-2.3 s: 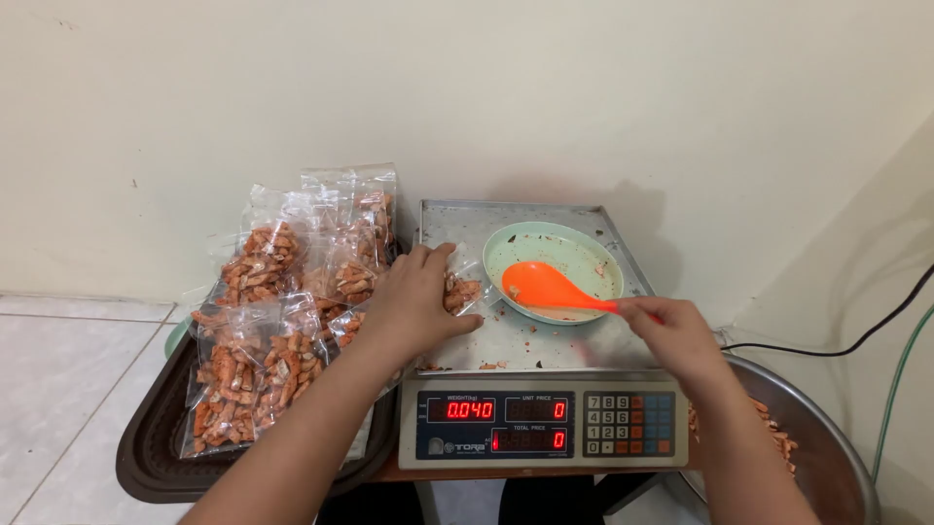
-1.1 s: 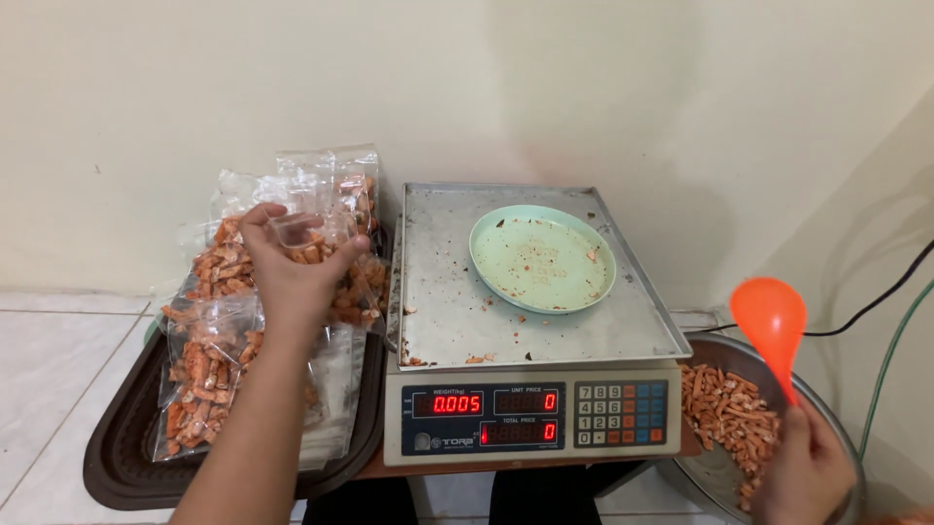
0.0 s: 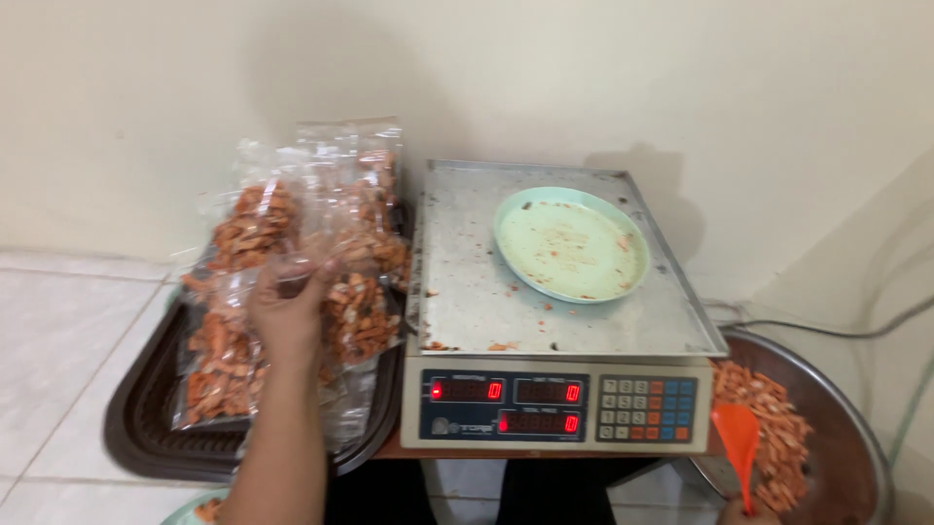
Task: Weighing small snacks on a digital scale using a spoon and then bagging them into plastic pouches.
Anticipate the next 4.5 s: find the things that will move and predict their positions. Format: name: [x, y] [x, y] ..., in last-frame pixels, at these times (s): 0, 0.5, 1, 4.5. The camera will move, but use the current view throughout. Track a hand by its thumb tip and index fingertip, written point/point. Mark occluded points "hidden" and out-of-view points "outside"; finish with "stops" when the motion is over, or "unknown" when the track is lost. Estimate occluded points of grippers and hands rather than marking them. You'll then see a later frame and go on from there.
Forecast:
orange plastic spoon: hidden hidden [727, 449] [774, 417]
left hand: [335, 260]/[308, 270] [348, 263]/[324, 265] [344, 266]/[292, 241] unknown

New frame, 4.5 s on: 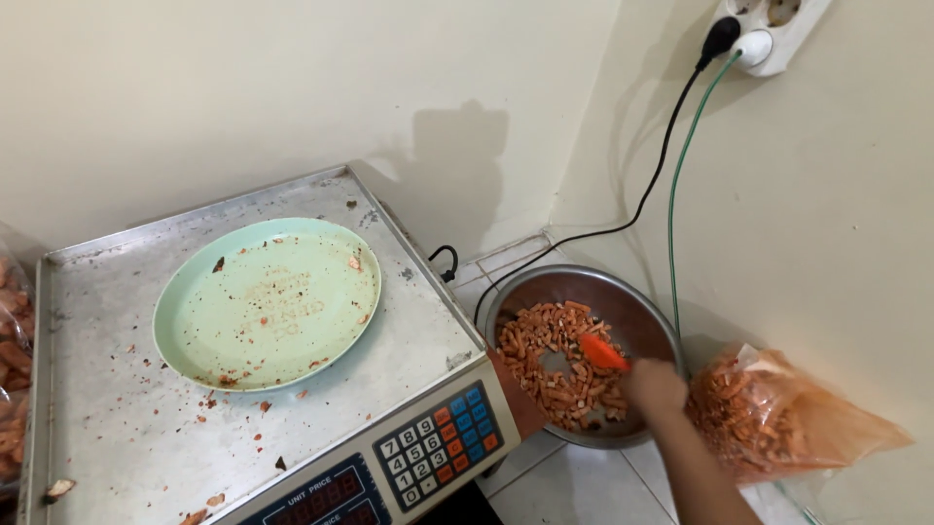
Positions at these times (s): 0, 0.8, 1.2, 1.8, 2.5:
orange plastic spoon: [604, 353] [621, 373] [612, 362] [574, 373] [574, 378]
right hand: [630, 382]/[638, 386] [635, 412]/[647, 402] [630, 408]/[642, 390] [594, 416]/[598, 404] [595, 424]/[601, 412]

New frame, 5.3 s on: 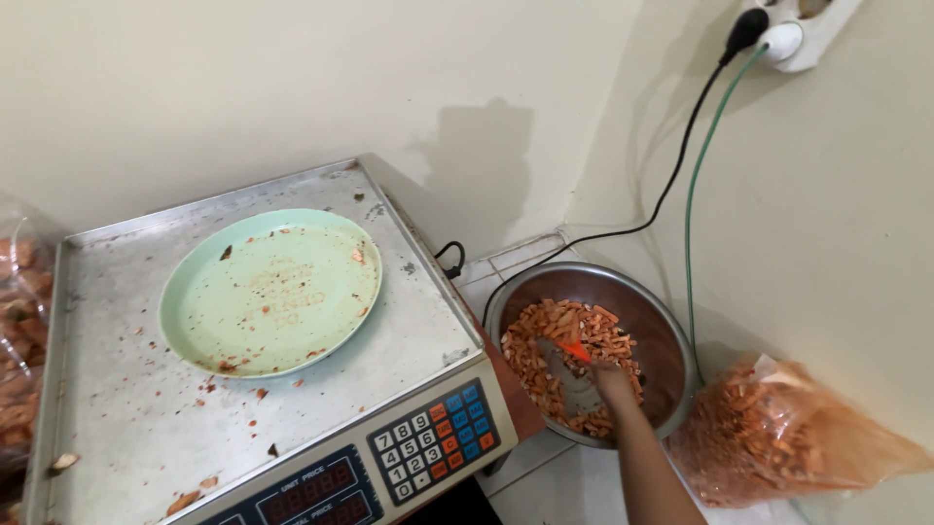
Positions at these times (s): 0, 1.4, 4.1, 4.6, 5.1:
orange plastic spoon: [574, 350] [250, 315] [624, 389] [558, 360] [583, 336]
portion of orange snack sticks: hidden [285, 271] [238, 306] stops
left hand: [60, 521]/[56, 485] outside unknown
right hand: [591, 366]/[589, 370] [340, 361]/[347, 330] [644, 366]/[653, 372] [581, 368]/[585, 367] [619, 362]/[615, 359]

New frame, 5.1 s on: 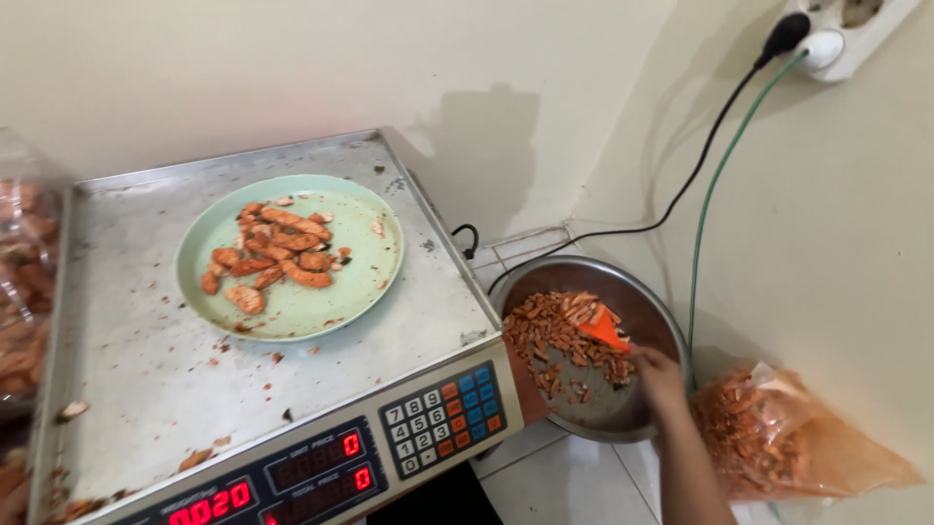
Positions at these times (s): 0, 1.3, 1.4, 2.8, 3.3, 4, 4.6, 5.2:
orange plastic spoon: [601, 328] [273, 229] [270, 230] [276, 203] [634, 342] [541, 344] [602, 285] [351, 244]
right hand: [636, 356]/[631, 353] [386, 290]/[374, 257] [386, 292]/[369, 259] [404, 282]/[376, 244] [668, 348]/[683, 343] [560, 361]/[557, 363] [653, 323]/[644, 331] [456, 277]/[450, 265]

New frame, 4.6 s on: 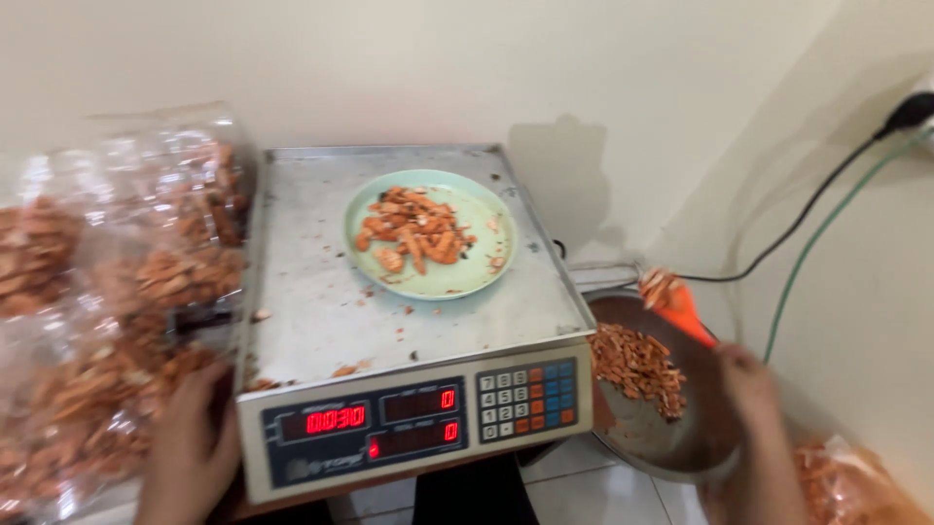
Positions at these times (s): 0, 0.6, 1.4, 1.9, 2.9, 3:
orange plastic spoon: [677, 306] [506, 216] [476, 194] [502, 187] [537, 202] [554, 199]
left hand: [235, 411]/[225, 368] [170, 347]/[161, 300] [189, 367]/[196, 327] [194, 364]/[199, 326] [199, 366]/[206, 327] [196, 366]/[207, 327]
right hand: [726, 350]/[713, 358] [592, 255]/[581, 248] [559, 253]/[550, 240] [585, 247]/[573, 241] [618, 254]/[607, 253] [636, 254]/[621, 252]

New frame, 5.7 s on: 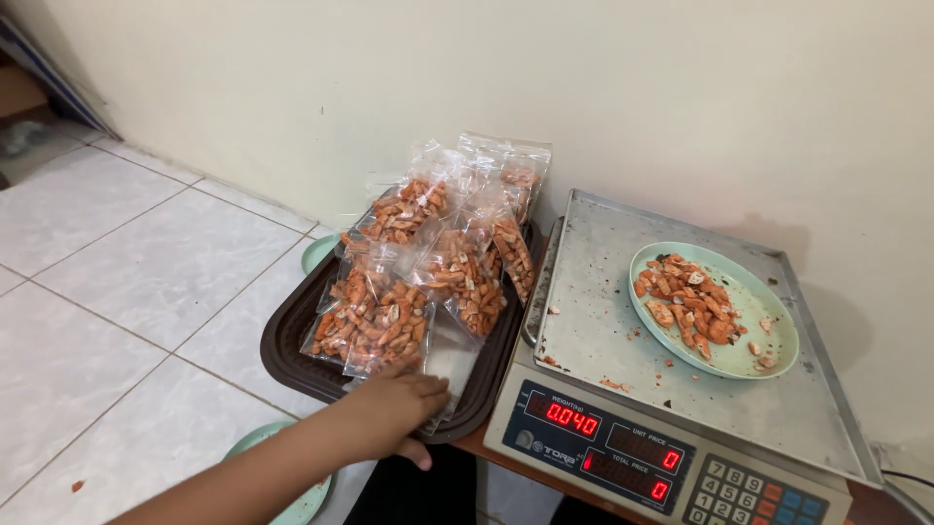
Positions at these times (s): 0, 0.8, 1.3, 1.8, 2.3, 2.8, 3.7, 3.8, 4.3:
orange plastic spoon: hidden hidden hidden [868, 282] [770, 156] outside [809, 263] [784, 281] [641, 261]
empty clear plastic pouch: [426, 382] [408, 289] [401, 262] [469, 271] [721, 254] [788, 215] [721, 236] [728, 246] [668, 267]
left hand: [421, 469]/[446, 393] [378, 262]/[358, 197] [410, 295]/[380, 211] [483, 338]/[453, 212] [783, 321]/[707, 200] [819, 309]/[718, 119] [710, 298]/[727, 168] [713, 312]/[737, 177] [704, 383]/[799, 276]

